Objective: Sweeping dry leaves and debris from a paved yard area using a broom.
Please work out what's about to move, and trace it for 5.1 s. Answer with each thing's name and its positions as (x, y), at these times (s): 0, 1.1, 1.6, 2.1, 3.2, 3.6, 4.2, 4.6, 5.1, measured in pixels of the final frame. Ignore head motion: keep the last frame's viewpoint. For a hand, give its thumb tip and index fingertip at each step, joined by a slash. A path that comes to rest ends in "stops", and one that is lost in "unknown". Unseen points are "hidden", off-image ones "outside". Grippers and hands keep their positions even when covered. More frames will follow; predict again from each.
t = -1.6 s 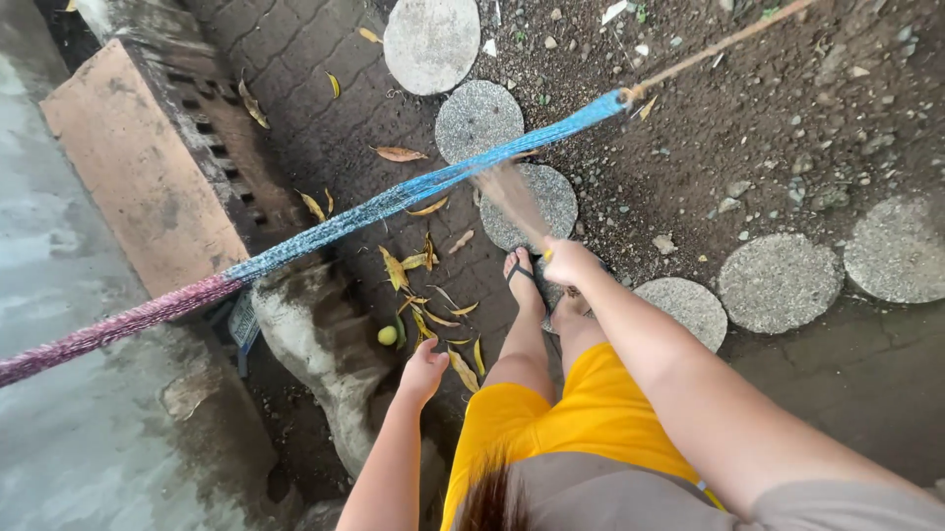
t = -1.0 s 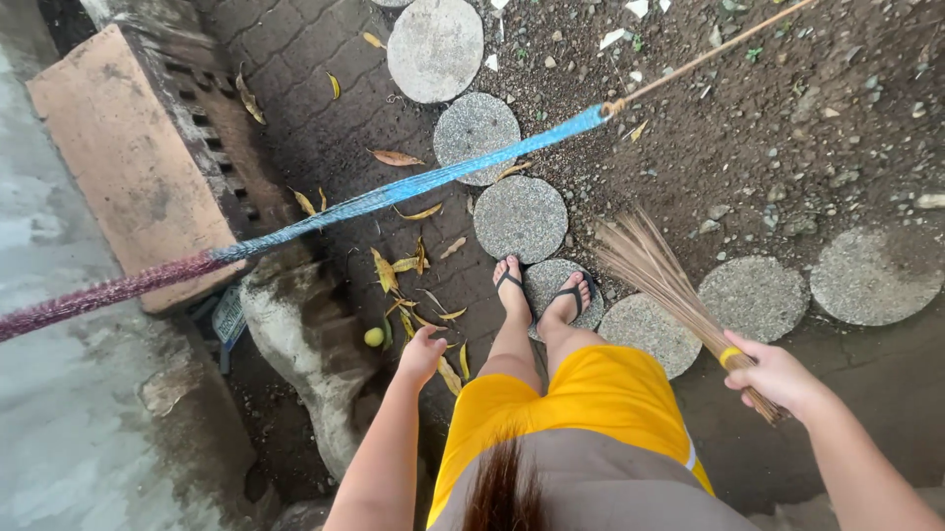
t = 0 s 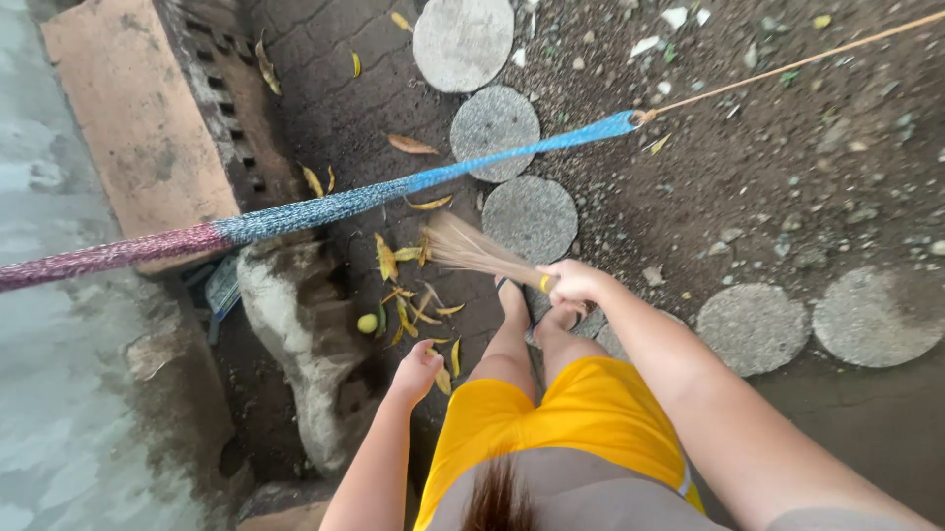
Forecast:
stick broom: (495, 260) outside outside outside outside outside outside outside (501, 98)
left hand: (439, 358)/(427, 342) (456, 41)/(447, 32) outside outside (341, 95)/(334, 97) (333, 110)/(326, 115) (388, 202)/(378, 209) (412, 193)/(400, 199) (418, 225)/(404, 221)
right hand: (557, 301)/(537, 265) (661, 77)/(697, 50) outside outside outside outside outside (475, 36)/(487, 10) (509, 127)/(513, 122)

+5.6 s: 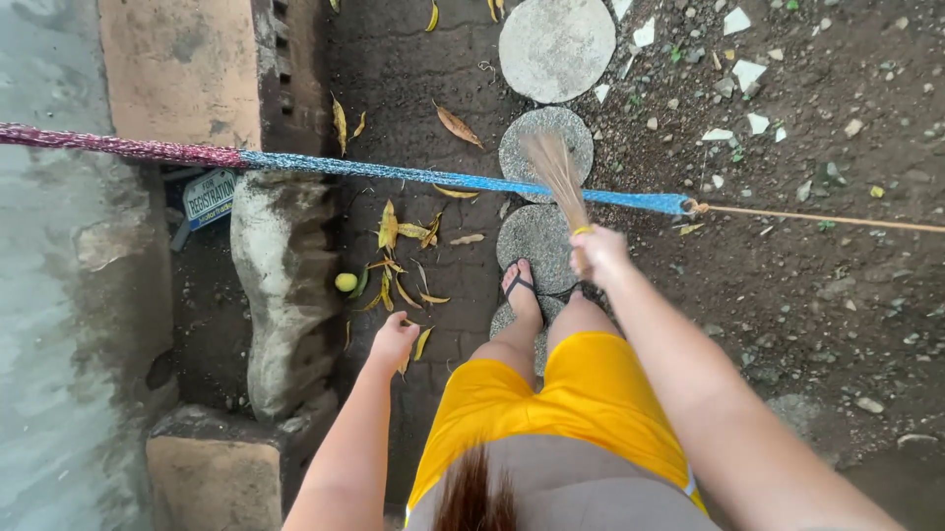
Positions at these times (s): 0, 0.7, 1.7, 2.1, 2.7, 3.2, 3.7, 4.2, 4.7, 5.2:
stick broom: (565, 189) (580, 303) (601, 387) (547, 474) (468, 439) (383, 454) (414, 349) (425, 312) (402, 336) (351, 357)
long yellow leaf: (399, 347) (399, 347) (399, 347) (399, 347) (399, 347) (399, 347) (399, 347) (399, 347) (399, 347) (386, 263)
left hand: (417, 323)/(402, 309) (460, 407)/(446, 387) (409, 422)/(404, 400) (350, 444)/(346, 426) (338, 476)/(334, 459) (351, 483)/(348, 467) (378, 518)/(373, 507) (366, 510)/(362, 497) (335, 491)/(331, 479) (330, 511)/(328, 500)
right hand: (576, 237)/(591, 221) (602, 372)/(609, 337) (593, 463)/(621, 438) outside/(549, 517) (445, 477)/(450, 463) (406, 495)/(410, 478) (438, 384)/(445, 377) (447, 354)/(456, 349) (419, 375)/(424, 358) (370, 398)/(374, 385)

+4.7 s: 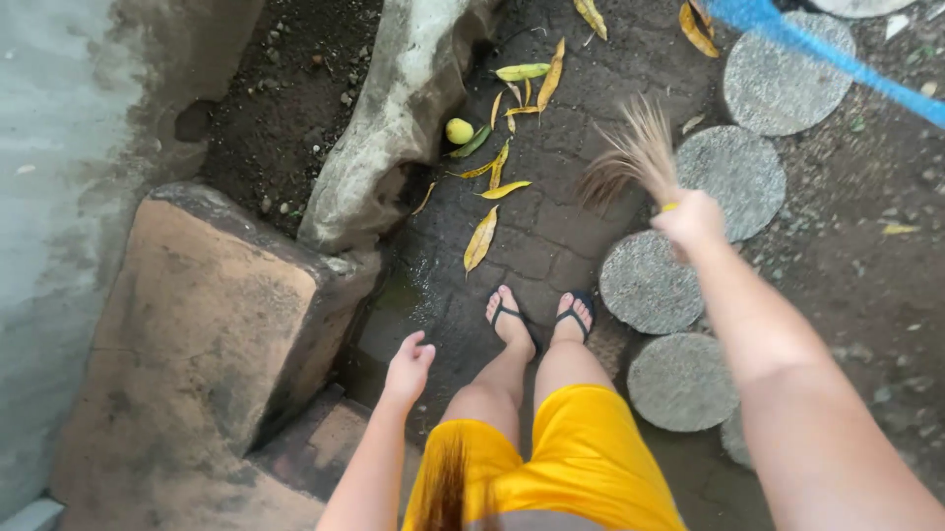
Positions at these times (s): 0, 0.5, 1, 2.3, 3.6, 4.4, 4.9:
stick broom: (650, 170) (558, 172) (471, 204) outside outside outside outside
long yellow leaf: (480, 239) (518, 131) hidden hidden hidden hidden hidden
left hand: (434, 348)/(423, 333) (408, 373)/(400, 360) (408, 361)/(399, 348) (488, 205)/(474, 198) (456, 24)/(446, 24) outside outside
right hand: (649, 231)/(659, 214) (559, 237)/(566, 224) (448, 263)/(454, 252) outside outside outside outside

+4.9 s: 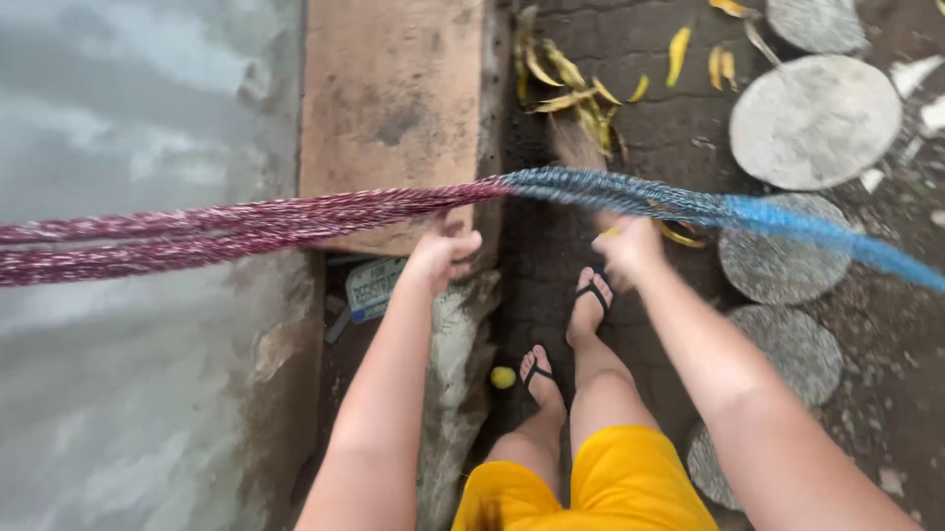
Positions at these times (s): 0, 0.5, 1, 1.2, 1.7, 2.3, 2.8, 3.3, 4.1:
stick broom: (591, 174) (700, 55) (756, 416) (718, 298) (718, 317) (683, 195) (669, 149) (652, 221) (706, 69)
blue and maroon net hammock: (505, 184) (496, 216) (543, 199) (539, 136) (502, 100) (481, 109) (421, 86) (422, 93) (424, 189)
left hand: (472, 234)/(469, 225) (545, 205)/(563, 124) (597, 194)/(593, 178) (612, 123)/(608, 111) (586, 93)/(575, 80) (559, 100)/(551, 94) (498, 69)/(490, 65) (483, 64)/(490, 48) (513, 128)/(514, 92)
right hand: (598, 251)/(601, 243) (688, 160)/(713, 133) (709, 436)/(736, 437) (661, 303)/(671, 302) (680, 356)/(710, 361) (644, 256)/(660, 248) (647, 170)/(657, 169) (632, 207)/(629, 211) (701, 164)/(687, 167)

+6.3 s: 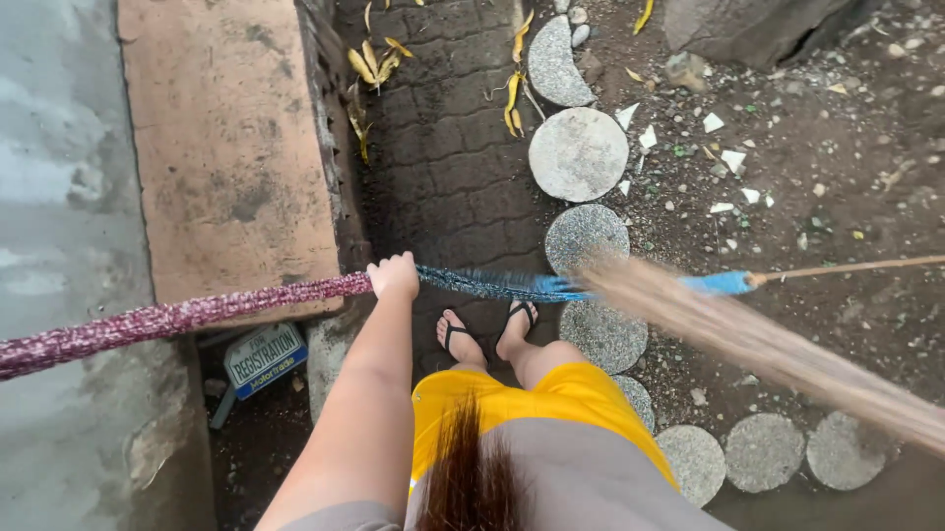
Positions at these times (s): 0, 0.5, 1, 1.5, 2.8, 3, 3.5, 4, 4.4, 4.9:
stick broom: hidden hidden (605, 135) (466, 69) (430, 135) (432, 32) (448, 176) (467, 9) (452, 146) (447, 113)
blue and maroon net hammock: (384, 279) (351, 332) (314, 363) (357, 272) (360, 188) (360, 188) (360, 188) (362, 194) (349, 202) (352, 193)
left hand: (405, 265)/(406, 259) (379, 333)/(381, 322) (342, 350)/(322, 325) (394, 279)/(361, 260) (447, 147)/(432, 155) (424, 114)/(409, 118) (427, 139)/(413, 150) (418, 224)/(395, 229) (390, 247)/(370, 238) (431, 203)/(411, 206)

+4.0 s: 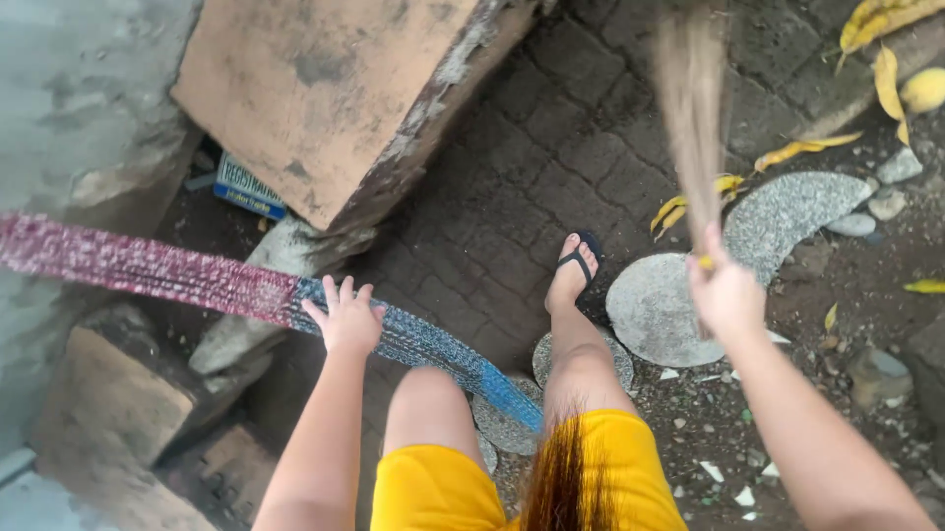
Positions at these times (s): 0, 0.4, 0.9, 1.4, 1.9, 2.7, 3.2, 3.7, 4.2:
stick broom: (698, 162) (527, 241) (523, 251) (719, 97) (640, 43) outside outside (844, 241) (778, 194)
blue and maroon net hammock: (303, 302) (280, 302) (280, 308) (531, 392) stops
left hand: (384, 311)/(368, 285) (337, 307)/(338, 273) (409, 312)/(399, 285) (372, 257)/(365, 234) (516, 82)/(510, 55) outside outside outside (761, 79)/(774, 72)
right hand: (690, 262)/(706, 225) (581, 285)/(593, 279) (564, 328)/(556, 302) (683, 190)/(705, 170) (679, 103)/(688, 100) outside (900, 8)/(924, 10) (766, 242)/(779, 264) (677, 188)/(702, 217)

